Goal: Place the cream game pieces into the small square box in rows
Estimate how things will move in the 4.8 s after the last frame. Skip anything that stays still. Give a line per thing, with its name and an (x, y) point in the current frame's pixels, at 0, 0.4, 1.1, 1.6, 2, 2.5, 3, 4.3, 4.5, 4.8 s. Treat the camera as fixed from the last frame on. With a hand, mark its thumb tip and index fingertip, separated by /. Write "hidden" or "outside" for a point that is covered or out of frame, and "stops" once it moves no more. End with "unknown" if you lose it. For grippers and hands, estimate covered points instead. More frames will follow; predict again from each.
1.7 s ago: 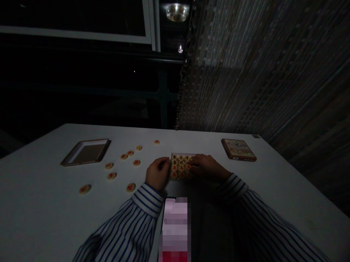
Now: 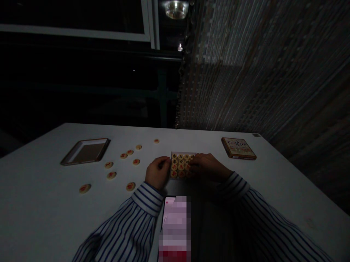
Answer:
left hand: (169, 161)/(170, 159) (169, 161)/(170, 159) (170, 161)/(170, 159) (162, 169)/(164, 165) (137, 178)/(139, 172) (104, 179)/(104, 173) (106, 174)/(104, 168) (109, 174)/(108, 167) (108, 174)/(107, 165) (108, 174)/(106, 165)
right hand: (192, 168)/(190, 166) (197, 156)/(194, 156) (195, 157)/(192, 157) (191, 160)/(187, 158) (175, 163)/(172, 162) (147, 165)/(146, 164) (132, 166)/(130, 165) (118, 172)/(118, 170) (120, 170)/(118, 168) (124, 166)/(120, 163)

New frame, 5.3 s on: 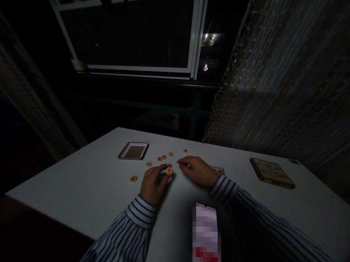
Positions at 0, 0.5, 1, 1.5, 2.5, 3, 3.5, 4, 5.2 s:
round cream game piece with red character: (169, 170) (189, 173) (204, 174) (210, 172) (213, 173) (219, 168) (225, 170) (225, 174) (223, 180)
left hand: (169, 176)/(167, 166) (188, 177)/(188, 167) (204, 178)/(205, 169) (212, 173)/(210, 170) (211, 172)/(211, 170) (201, 172)/(200, 169) (202, 176)/(203, 173) stops
right hand: (182, 166)/(176, 163) (197, 171)/(191, 169) (208, 174)/(204, 173) (215, 172)/(210, 171) (216, 176)/(211, 171) (224, 174)/(219, 167) (229, 174)/(224, 167) (228, 177)/(224, 173) (227, 183)/(224, 179)

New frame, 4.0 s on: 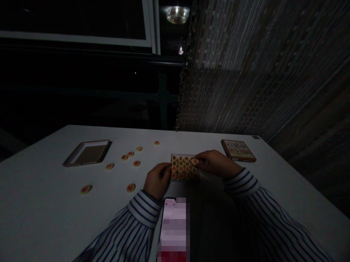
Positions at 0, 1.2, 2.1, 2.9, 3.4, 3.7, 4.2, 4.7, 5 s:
left hand: (171, 169)/(173, 165) (170, 170)/(172, 166) (170, 170)/(172, 167) (170, 169)/(172, 167) (167, 169)/(168, 164) (160, 165)/(159, 159) (152, 148)/(151, 141) (156, 144)/(156, 138) (156, 143)/(157, 139)
right hand: (197, 164)/(194, 161) (198, 169)/(195, 166) (198, 169)/(196, 168) (198, 167)/(196, 165) (201, 153)/(197, 151) (198, 153)/(193, 151) (174, 144)/(171, 142) (163, 143)/(163, 143) (159, 143)/(160, 142)

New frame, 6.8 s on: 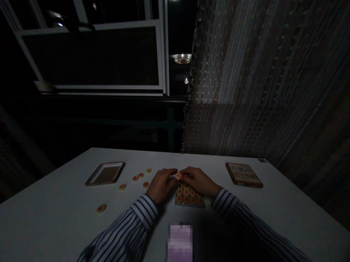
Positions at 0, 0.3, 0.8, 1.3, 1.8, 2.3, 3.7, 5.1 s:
round cream game piece with red character: (178, 175) (184, 180) (190, 182) (189, 183) (189, 185) (188, 184) (192, 179) (198, 184)
left hand: (176, 179)/(178, 171) (183, 185)/(185, 176) (190, 185)/(191, 177) (190, 184)/(188, 178) (188, 184)/(187, 180) (187, 183)/(186, 181) (178, 184)/(178, 181) (177, 187)/(179, 183)
right hand: (181, 177)/(177, 174) (187, 180)/(183, 179) (193, 181)/(190, 180) (192, 184)/(189, 184) (191, 185)/(188, 184) (191, 185)/(186, 182) (195, 183)/(192, 177) (200, 186)/(197, 182)

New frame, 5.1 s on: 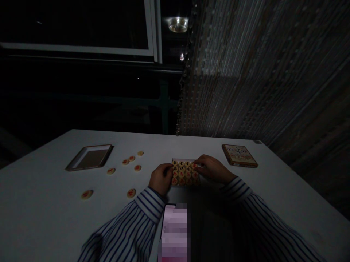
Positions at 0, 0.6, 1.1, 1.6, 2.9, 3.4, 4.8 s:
left hand: (172, 169)/(173, 165) (171, 169)/(173, 166) (171, 170)/(173, 166) (172, 169)/(173, 166) (172, 170)/(174, 166) (171, 171)/(174, 166) (166, 175)/(171, 170)

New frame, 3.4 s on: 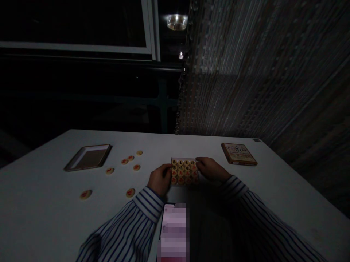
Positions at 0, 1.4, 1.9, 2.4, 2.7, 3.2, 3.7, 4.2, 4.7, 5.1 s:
left hand: (170, 170)/(173, 166) (165, 175)/(170, 170) (165, 177)/(168, 173) (166, 178)/(168, 173) (165, 179)/(169, 173) (145, 185)/(147, 175) (124, 198)/(122, 186) (129, 199)/(128, 188) (128, 197)/(130, 189) (127, 193)/(131, 186)
right hand: (197, 163)/(195, 163) (200, 162)/(195, 161) (207, 175)/(203, 168) (208, 175)/(204, 169) (208, 175)/(204, 169) (197, 170)/(193, 164) (166, 177)/(163, 173) (139, 192)/(137, 186) (134, 193)/(132, 189) (132, 190)/(132, 187)

